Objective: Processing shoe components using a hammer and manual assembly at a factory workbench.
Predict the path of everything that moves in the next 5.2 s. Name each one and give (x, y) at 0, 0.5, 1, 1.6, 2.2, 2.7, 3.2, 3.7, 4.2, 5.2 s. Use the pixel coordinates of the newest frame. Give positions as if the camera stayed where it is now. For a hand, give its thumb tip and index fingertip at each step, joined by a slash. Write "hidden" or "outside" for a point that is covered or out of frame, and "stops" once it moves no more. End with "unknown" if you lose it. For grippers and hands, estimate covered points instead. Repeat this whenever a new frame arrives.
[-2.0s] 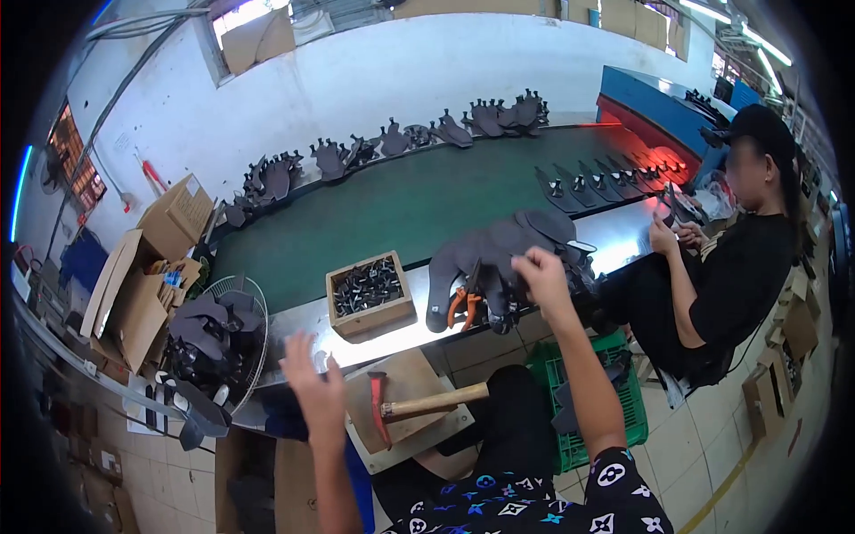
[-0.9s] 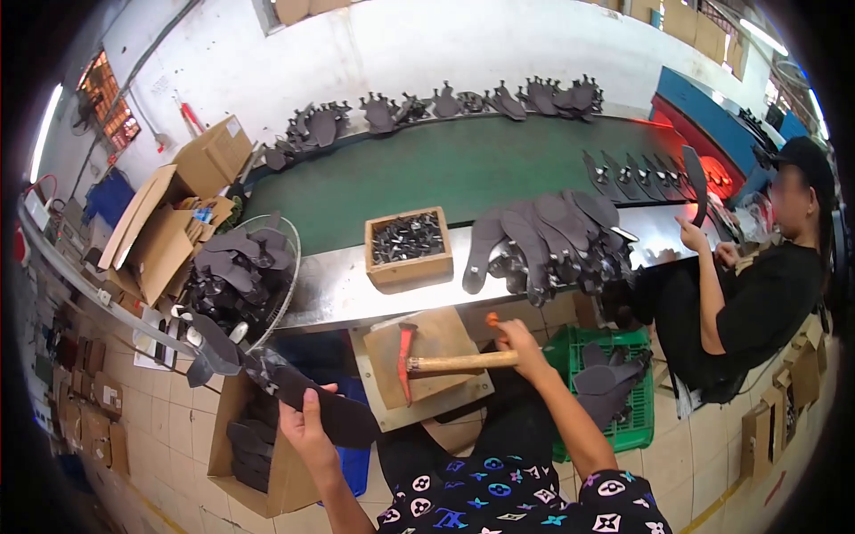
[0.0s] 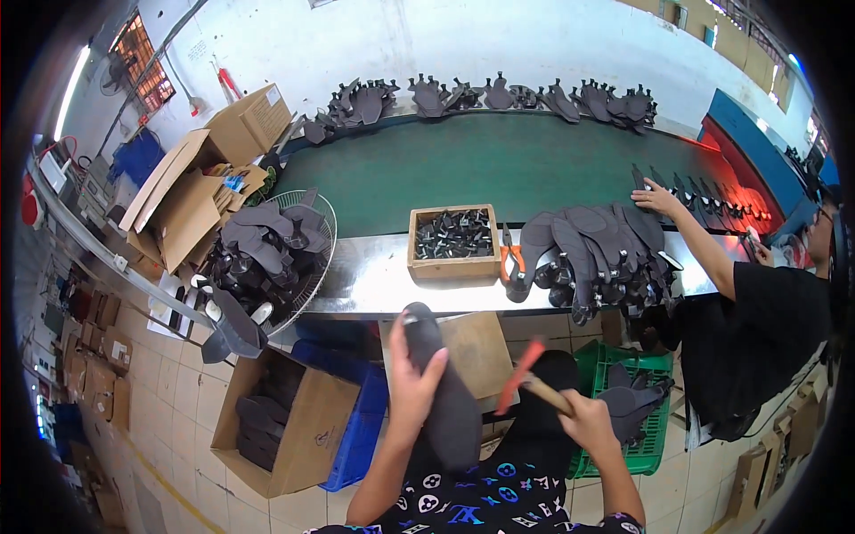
red-headed hammer with wooden handle: (537, 387) (603, 410) (604, 360) (508, 321) (463, 322) (483, 326) (545, 357) (480, 350) (469, 358) (470, 359)
dark heeled shoe sole: (442, 387) (484, 384) (484, 384) (453, 381) (462, 400) (461, 397) (461, 399) (466, 394) (466, 478) (454, 531)
small black heel tip: hidden hidden (490, 300) (466, 337) (458, 336) (452, 336) (453, 337) (466, 376) (484, 430) (515, 515)
left hand: (443, 357)/(407, 317) (440, 248)/(437, 246) (476, 306)/(480, 302) (445, 330)/(425, 305) (454, 344)/(447, 329) (454, 346)/(450, 332) (456, 355)/(437, 316) (464, 364)/(450, 321) (480, 450)/(493, 450) (493, 526)/(504, 521)
right hand: (556, 412)/(559, 391) (576, 415)/(574, 411) (553, 366)/(556, 346) (472, 345)/(475, 333) (461, 338)/(467, 330) (476, 354)/(480, 326) (502, 377)/(502, 342) (484, 377)/(480, 348) (472, 373)/(460, 349) (519, 512)/(509, 493)

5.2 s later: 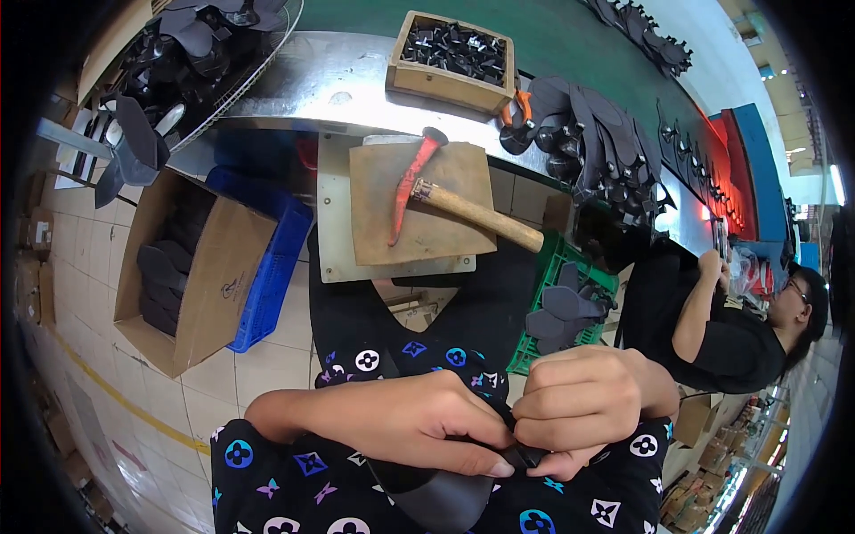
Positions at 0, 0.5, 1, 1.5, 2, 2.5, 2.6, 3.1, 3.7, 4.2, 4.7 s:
red-headed hammer with wooden handle: (448, 203) (448, 203) (448, 203) (448, 203) (448, 203) (448, 203) (448, 203) (520, 346) (550, 327) (642, 287) (505, 143)
dark heeled shoe sole: (448, 483) (445, 436) (480, 374) (426, 278) (190, 16) hidden hidden hidden hidden hidden hidden
dark heeled shoe sole: hidden hidden (573, 136) (573, 136) (577, 146) (428, 157) (371, 201) (419, 241) (426, 226) (426, 226) (418, 241)
small black heel tip: (524, 457) (521, 367) (514, 295) (507, 244) hidden hidden hidden hidden hidden hidden hidden
small black heel tip: hidden hidden hidden hidden hidden hidden hidden hidden (497, 71) (570, 303) (462, 156)
left hand: (495, 472)/(499, 459) (494, 389)/(489, 375) (466, 384)/(482, 342) (399, 283)/(407, 245) (159, 22)/(135, 16) (471, 190)/(414, 101) (428, 206)/(348, 119) (418, 155)/(389, 110) (490, 75)/(493, 68) (553, 291)/(545, 292) (416, 155)/(403, 138)
right hand: (530, 454)/(522, 428) (507, 384)/(483, 339) (535, 328)/(540, 300) (521, 270)/(544, 226) (583, 194)/(594, 191) (552, 236)/(484, 172) (503, 270)/(495, 183) (506, 366)/(518, 370) (530, 316)/(534, 297) (588, 313)/(585, 258) (470, 175)/(475, 149)

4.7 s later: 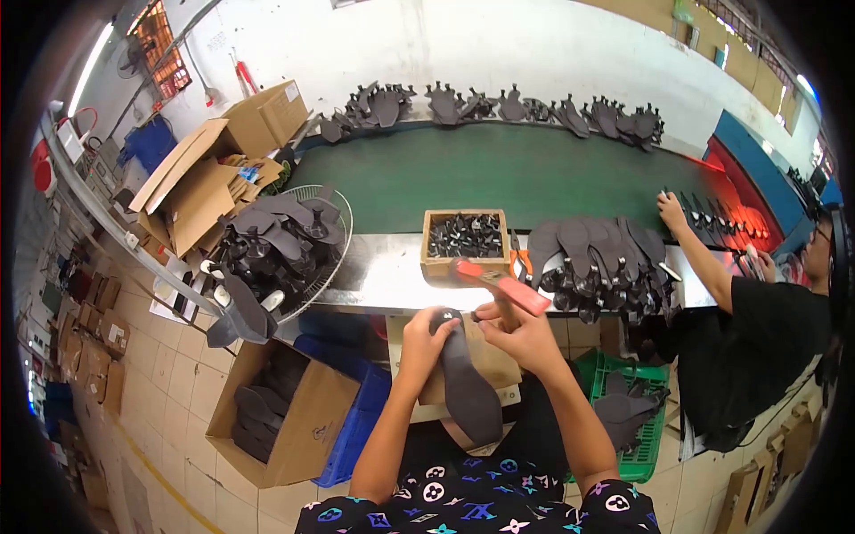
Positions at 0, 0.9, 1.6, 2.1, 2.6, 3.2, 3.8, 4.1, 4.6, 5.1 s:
red-headed hammer with wooden handle: (505, 298) (473, 328) (523, 355) (499, 339) (486, 365) stops
dark heeled shoe sole: (465, 380) (481, 393) (479, 395) (487, 395) (484, 472) (488, 521) (495, 425) (218, 290) (225, 284) (258, 273)
small black heel tip: (476, 316) hidden (464, 337) (472, 370) (483, 416) (522, 471) (553, 368) hidden hidden hidden
left hand: (451, 320)/(440, 310) (462, 343)/(460, 325) (462, 351)/(455, 321) (468, 358)/(464, 332) (486, 435)/(485, 437) (508, 490)/(522, 493) (457, 425)/(469, 403) (196, 292)/(195, 282) (208, 277)/(209, 274) outside/(534, 462)
right hand: (483, 328)/(485, 309) (477, 343)/(476, 328) (503, 390)/(505, 344) (492, 370)/(492, 344) (490, 376)/(477, 349) (529, 482)/(511, 460) (561, 376)/(560, 355) (701, 376)/(551, 415) (731, 373)/(680, 391) (630, 233)/(640, 242)

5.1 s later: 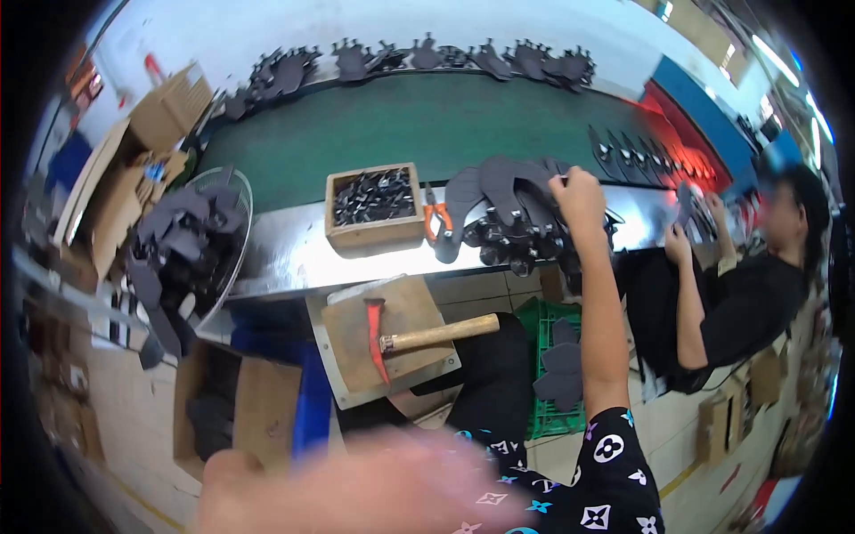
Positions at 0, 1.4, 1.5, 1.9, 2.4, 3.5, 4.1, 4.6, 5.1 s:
red-headed hammer with wooden handle: (414, 339) (414, 339) (414, 339) (414, 339) (545, 389) (551, 332) (555, 335) (585, 314) (431, 258)
dark heeled shoe sole: (537, 203) (430, 325) (384, 350) (273, 392) (398, 370) (391, 370) stops
small black heel tip: hidden hidden hidden hidden hidden hidden (404, 247) (476, 368) (400, 301)
right hand: (555, 174)/(567, 182) (463, 297)/(448, 298) (428, 322)/(418, 322) (429, 365)/(442, 298) (519, 396)/(518, 404) (511, 336)/(514, 353) (497, 348)/(482, 335) (483, 386)/(476, 357) (409, 310)/(411, 299)

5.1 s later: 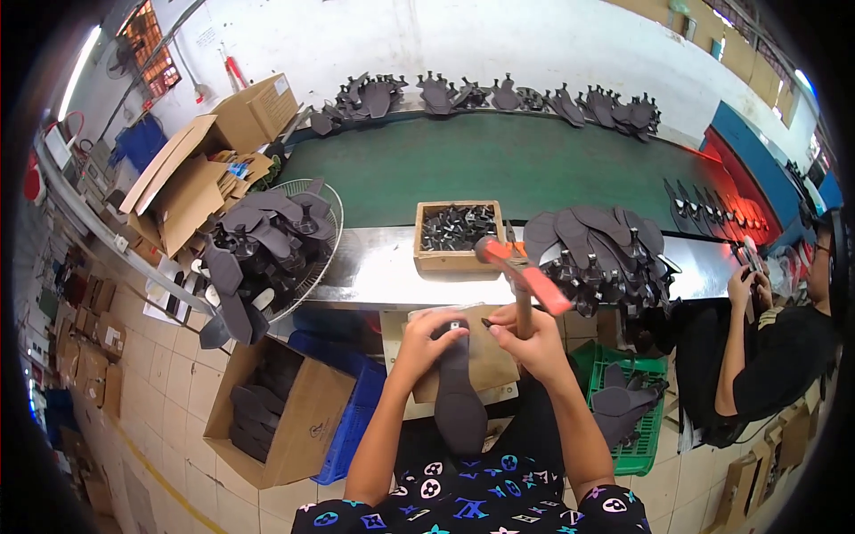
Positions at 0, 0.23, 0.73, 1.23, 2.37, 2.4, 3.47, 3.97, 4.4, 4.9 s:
red-headed hammer with wooden handle: (522, 287) (475, 297) (448, 317) (443, 329) (465, 307) (465, 308) (443, 323) (482, 332) (474, 329) (542, 315)
dark heeled shoe sole: (457, 387) (463, 386) (487, 386) stops
small black heel tip: (486, 322) (460, 321) hidden hidden hidden hidden hidden hidden hidden (465, 326)
left hand: (461, 333)/(456, 316) (463, 332)/(458, 315) (461, 330)/(453, 317) (462, 331)/(460, 314) (462, 329)/(459, 313) (461, 329)/(458, 313) (458, 330)/(456, 314) (458, 333)/(461, 316) (467, 346)/(426, 291) (466, 343)/(465, 316)
right hand: (494, 331)/(496, 322) (471, 324)/(473, 318) (476, 328)/(469, 316) (480, 334)/(467, 322) (468, 327)/(470, 319) (468, 327)/(470, 319) (478, 330)/(469, 317) (497, 374)/(495, 332) (493, 371)/(488, 331) (549, 370)/(553, 327)

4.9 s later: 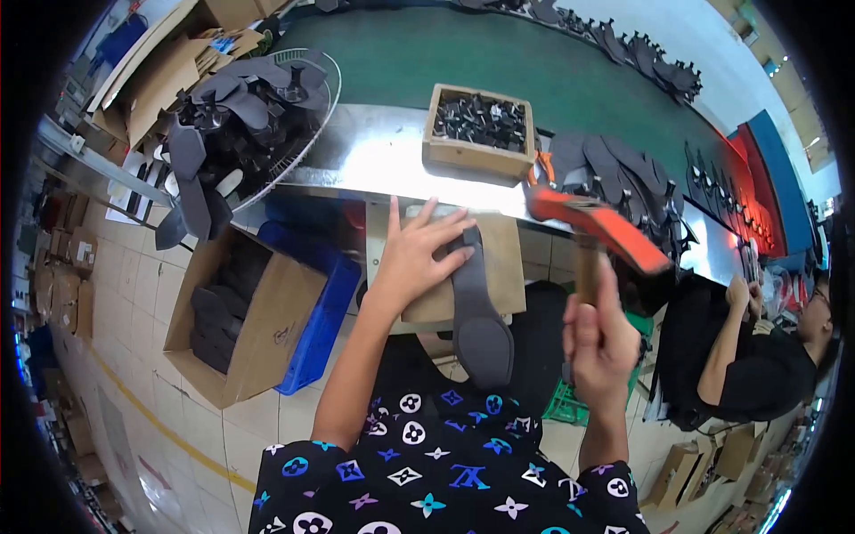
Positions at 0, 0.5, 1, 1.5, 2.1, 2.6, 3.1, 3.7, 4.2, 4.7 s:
red-headed hammer with wooden handle: (593, 244) (559, 289) (478, 243) (472, 274) stops
dark heeled shoe sole: (477, 310) (479, 308) (466, 395) (480, 478) (484, 499) (493, 462) (502, 458) (504, 455) (505, 460) (503, 467)
small black heel tip: (470, 235) (470, 232) (470, 319) (518, 430) (533, 456) (521, 412) (522, 407) (523, 400) (523, 409) (519, 417)
left hand: (468, 255)/(472, 222) (470, 270)/(466, 216) (470, 343)/(466, 332) (503, 447)/(519, 451) (502, 484)/(502, 475) (514, 427)/(501, 432) (516, 419)/(513, 418) (516, 421)/(514, 423) (519, 430)/(522, 428) (508, 439)/(503, 435)
right hand: (577, 311)/(592, 261) (540, 342)/(544, 316) (503, 288)/(503, 248) (526, 450)/(504, 416) (536, 474)/(518, 439) (524, 419)/(499, 383) (516, 408)/(496, 385) (533, 409)/(495, 386) (540, 413)/(496, 394) (533, 428)/(493, 395)

